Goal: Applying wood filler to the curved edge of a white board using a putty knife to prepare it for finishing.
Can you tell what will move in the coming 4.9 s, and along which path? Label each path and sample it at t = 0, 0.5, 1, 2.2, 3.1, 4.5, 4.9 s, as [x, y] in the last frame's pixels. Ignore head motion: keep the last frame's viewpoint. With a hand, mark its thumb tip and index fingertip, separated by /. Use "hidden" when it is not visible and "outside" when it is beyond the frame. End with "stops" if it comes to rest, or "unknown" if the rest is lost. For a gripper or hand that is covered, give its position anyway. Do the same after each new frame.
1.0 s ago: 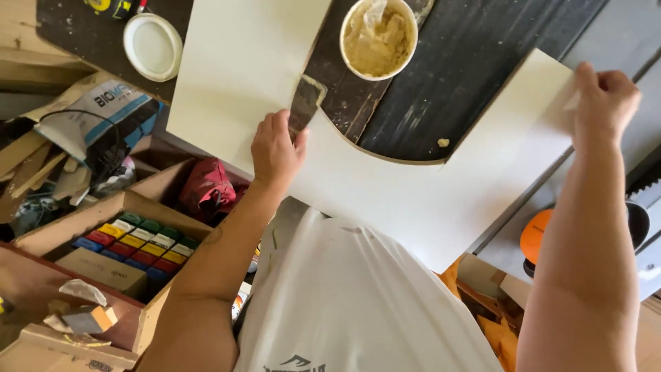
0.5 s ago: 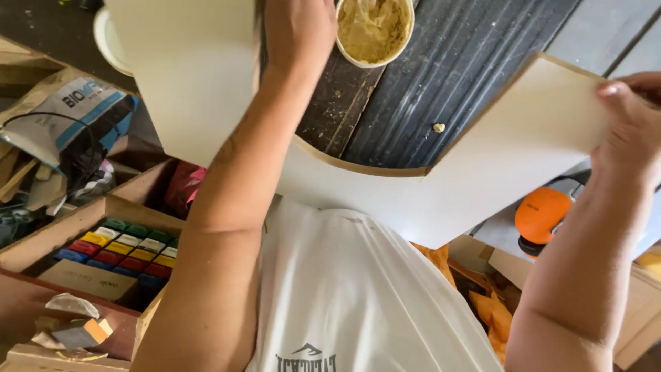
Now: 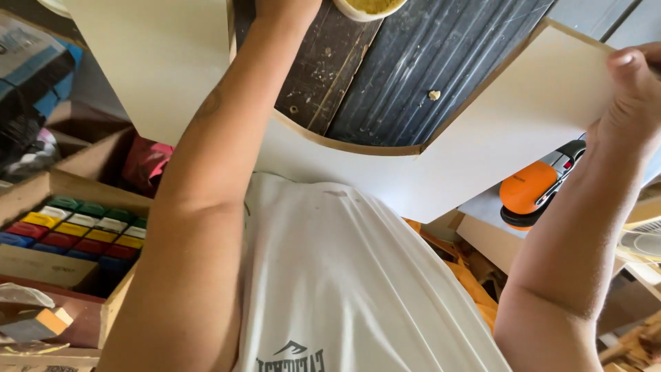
white board with curved cutout: [325, 167] [267, 144] [289, 157] stops
left hand: [367, 34]/[380, 43] [425, 89]/[422, 101] [420, 147]/[412, 154] [413, 156]/[428, 131] [405, 181]/[415, 150] [409, 198]/[419, 133] [413, 191]/[413, 128]
right hand: [612, 56]/[625, 67] [615, 63]/[616, 80] [612, 51]/[612, 56] [608, 38]/[616, 47] [596, 28]/[608, 35] stops

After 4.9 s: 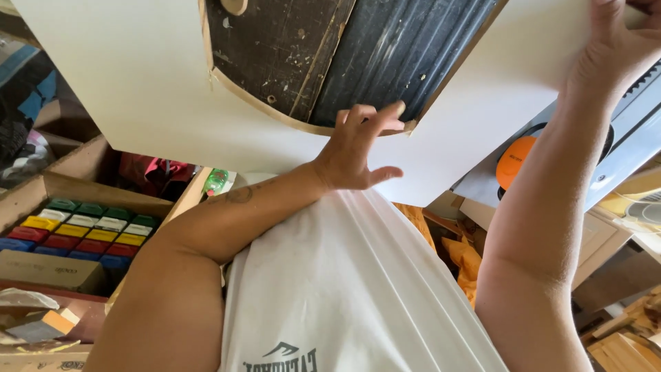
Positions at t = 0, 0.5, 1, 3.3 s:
left hand: [402, 177]/[400, 109] [406, 176]/[403, 101] [408, 186]/[412, 95] [370, 160]/[422, 146]
right hand: outside outside/[613, 15] outside/[607, 2] outside

